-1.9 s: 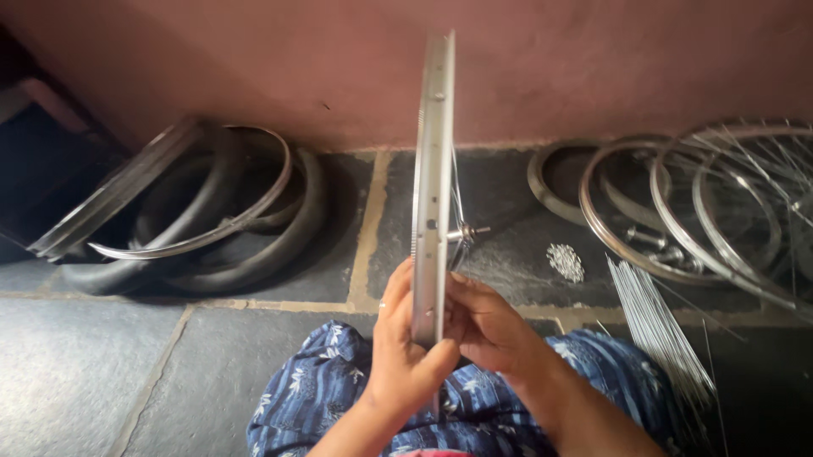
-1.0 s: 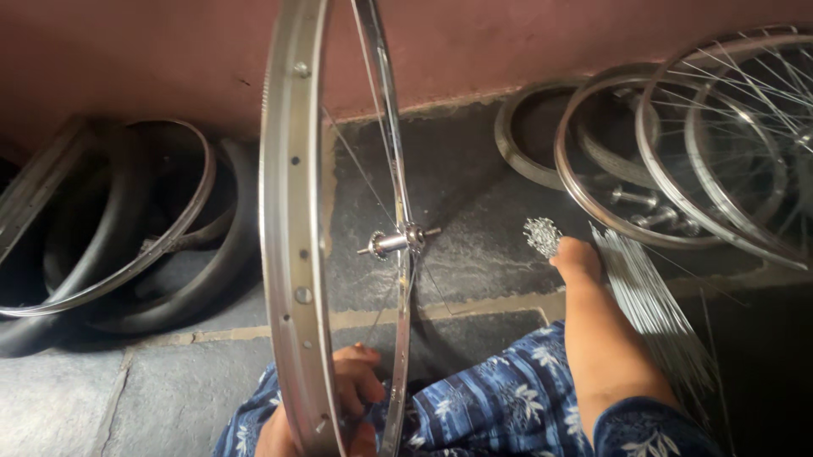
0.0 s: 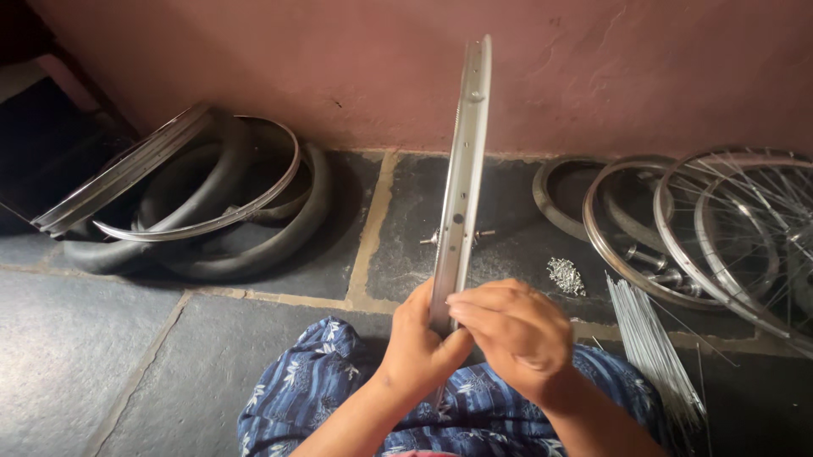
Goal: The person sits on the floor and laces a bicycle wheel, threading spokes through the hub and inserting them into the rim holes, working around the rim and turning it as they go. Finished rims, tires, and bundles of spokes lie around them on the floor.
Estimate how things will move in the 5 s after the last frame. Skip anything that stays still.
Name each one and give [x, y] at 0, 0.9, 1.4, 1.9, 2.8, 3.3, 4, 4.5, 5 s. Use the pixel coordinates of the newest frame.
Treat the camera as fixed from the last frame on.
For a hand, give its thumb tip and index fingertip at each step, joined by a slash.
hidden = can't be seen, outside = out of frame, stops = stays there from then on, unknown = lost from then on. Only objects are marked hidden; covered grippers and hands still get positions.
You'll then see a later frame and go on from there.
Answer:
partly laced bicycle wheel: [459, 218] [436, 230] [440, 227] [444, 230] [438, 229] [437, 227] [444, 228] [428, 225] [429, 217]
left hand: [465, 322]/[460, 282] [456, 327]/[445, 302] [461, 333]/[451, 304] [461, 340]/[456, 314] [459, 336]/[451, 308] [460, 333]/[451, 305] [458, 333]/[452, 311] [428, 344]/[430, 321] [433, 329]/[435, 306]
right hand: [461, 317]/[460, 308] [431, 324]/[428, 317] [436, 340]/[427, 320] [431, 342]/[445, 309] [428, 336]/[445, 303] [434, 324]/[440, 299] [424, 330]/[450, 314] [476, 261]/[480, 258] [455, 244]/[464, 257]

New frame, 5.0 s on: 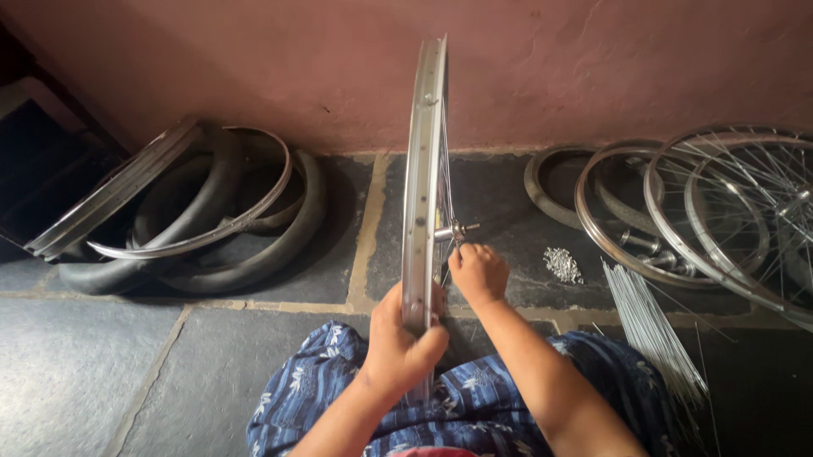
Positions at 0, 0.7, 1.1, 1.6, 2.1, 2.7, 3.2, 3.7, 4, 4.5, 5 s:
partly laced bicycle wheel: [426, 218] [426, 184] [428, 209] [434, 230] [427, 232] [436, 230] [434, 229] [410, 199] [409, 178] [410, 174] [408, 190]
thin steel spoke: [457, 249] [455, 264] [473, 273] [459, 254] [459, 257] [461, 258] [453, 264] [434, 235] [420, 215] [429, 206] hidden
left hand: [436, 327]/[436, 305] [433, 284]/[425, 259] [437, 265]/[428, 231] [460, 298]/[431, 308] [449, 303]/[415, 315] [462, 308]/[418, 317] [444, 332]/[448, 306] [415, 279]/[413, 250] [402, 264]/[399, 244] [411, 262]/[405, 248] [426, 260]/[422, 249]
right hand: [453, 243]/[463, 255] [451, 271]/[440, 274] [476, 280]/[471, 287] [458, 256]/[446, 265] [449, 269]/[433, 265] [456, 273]/[442, 272] [454, 278]/[437, 293] [582, 277]/[582, 268] [579, 270]/[580, 257] [574, 266]/[578, 258] [552, 246]/[552, 242]

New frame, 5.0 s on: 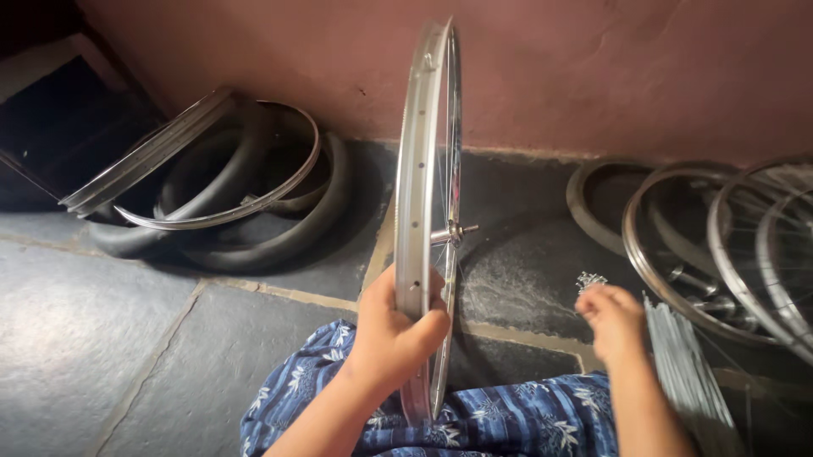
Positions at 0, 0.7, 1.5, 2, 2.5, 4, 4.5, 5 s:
partly laced bicycle wheel: [427, 223] [428, 264] [427, 267] [424, 266] [423, 269] [408, 272] [413, 264] [414, 261]
small silver spoke nipple: hidden [405, 363] [394, 379] [393, 380] [403, 376] [381, 370] [383, 360] [382, 343]
left hand: [437, 311]/[434, 296] [442, 356]/[439, 323] [451, 357]/[445, 320] [441, 366]/[436, 328] [442, 371]/[445, 340] [403, 393]/[403, 370] [406, 379]/[405, 363] [404, 368]/[406, 346]
right hand: [588, 286]/[589, 282] [412, 364]/[399, 354] [416, 382]/[397, 369] [393, 406]/[410, 358] [406, 389]/[435, 348] [486, 285]/[492, 272] [437, 328]/[441, 322] [431, 361]/[435, 358]

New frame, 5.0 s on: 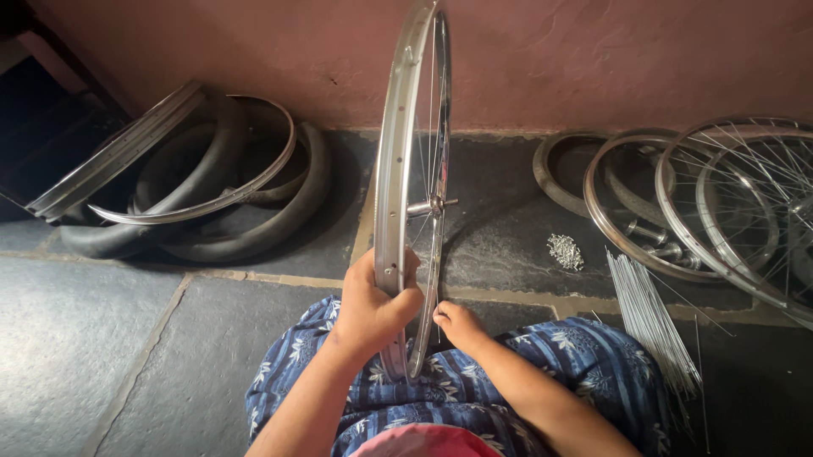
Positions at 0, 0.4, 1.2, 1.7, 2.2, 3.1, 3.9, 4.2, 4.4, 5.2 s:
partly laced bicycle wheel: [410, 199] [414, 201] [419, 201] [419, 198] [410, 190] [412, 167] [420, 201] [406, 201] stops
thin steel spoke: [440, 277] [441, 276] [441, 276] [439, 277] [426, 283] [443, 216] [432, 276] [436, 234] [439, 233] hidden
left hand: [409, 288]/[410, 271] [413, 287]/[413, 273] [417, 288]/[417, 271] [415, 282]/[416, 269] [412, 249]/[410, 235] [425, 290]/[414, 268] [422, 308]/[411, 272] [414, 309]/[401, 276] [413, 313]/[399, 279] [422, 314]/[407, 265]
right hand: [425, 310]/[428, 309] [429, 313]/[432, 311] [429, 315]/[433, 315] [430, 322]/[434, 320] [421, 333]/[415, 313] [464, 253]/[458, 240] [438, 261]/[424, 240] [420, 272]/[412, 248] [406, 282]/[409, 259] [410, 274]/[409, 241]

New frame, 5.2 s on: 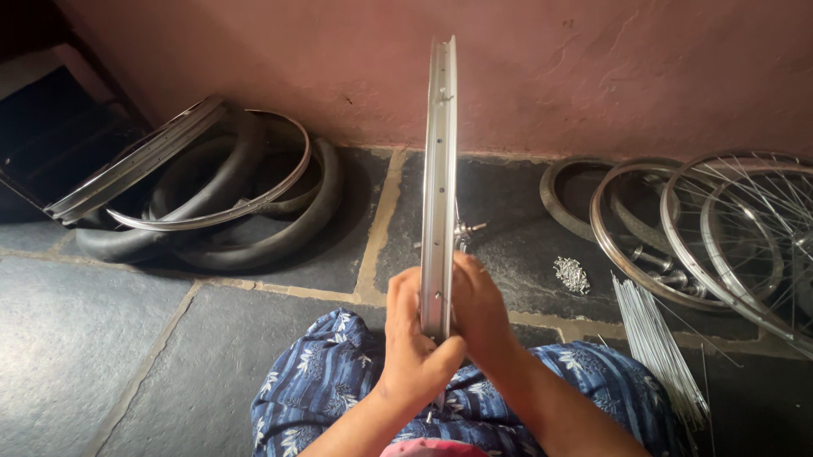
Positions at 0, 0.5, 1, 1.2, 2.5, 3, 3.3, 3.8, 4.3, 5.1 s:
partly laced bicycle wheel: [440, 218] [433, 208] [451, 176] [446, 169] [439, 216] [442, 218] [442, 217] [444, 221] [450, 220] [457, 220]
small silver spoke nipple: hidden hidden hidden hidden [442, 262] [438, 269] [436, 273] [439, 284] [448, 287] [451, 289]
left hand: [447, 331]/[436, 281] [447, 301]/[443, 252] [451, 260]/[446, 221] [445, 254]/[440, 213] [456, 297]/[454, 249] [464, 296]/[460, 251] [476, 296]/[460, 253] [476, 306]/[463, 273] [473, 313]/[466, 271] [483, 312]/[476, 279]
right hand: [434, 291]/[435, 259] [578, 263]/[584, 253] [590, 278]/[586, 278] [586, 276]/[588, 277] [441, 268]/[448, 256] [441, 274]/[446, 265] [440, 273]/[445, 270] [436, 285]/[457, 262] [444, 296]/[466, 253] [453, 291]/[487, 261]

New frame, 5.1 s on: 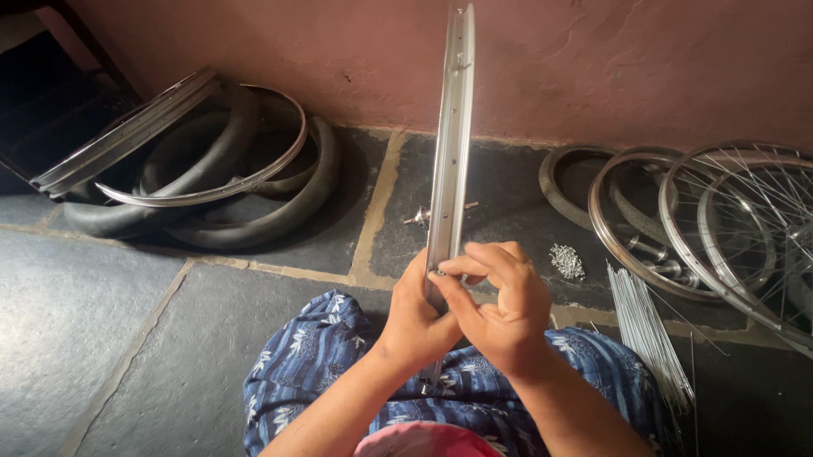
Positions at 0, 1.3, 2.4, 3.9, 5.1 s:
partly laced bicycle wheel: [446, 201] [452, 203] [437, 151] [432, 110] [443, 107]
small silver spoke nipple: [436, 270] [442, 284] [385, 164] [379, 148] [447, 160]
left hand: [469, 296]/[463, 262] [468, 304]/[462, 273] [400, 210]/[403, 145] [392, 195]/[369, 97] [470, 194]/[422, 122]
right hand: [439, 274]/[473, 242] [440, 288]/[467, 259] [592, 238]/[596, 232] [509, 299]/[511, 292] [471, 29]/[436, 46]

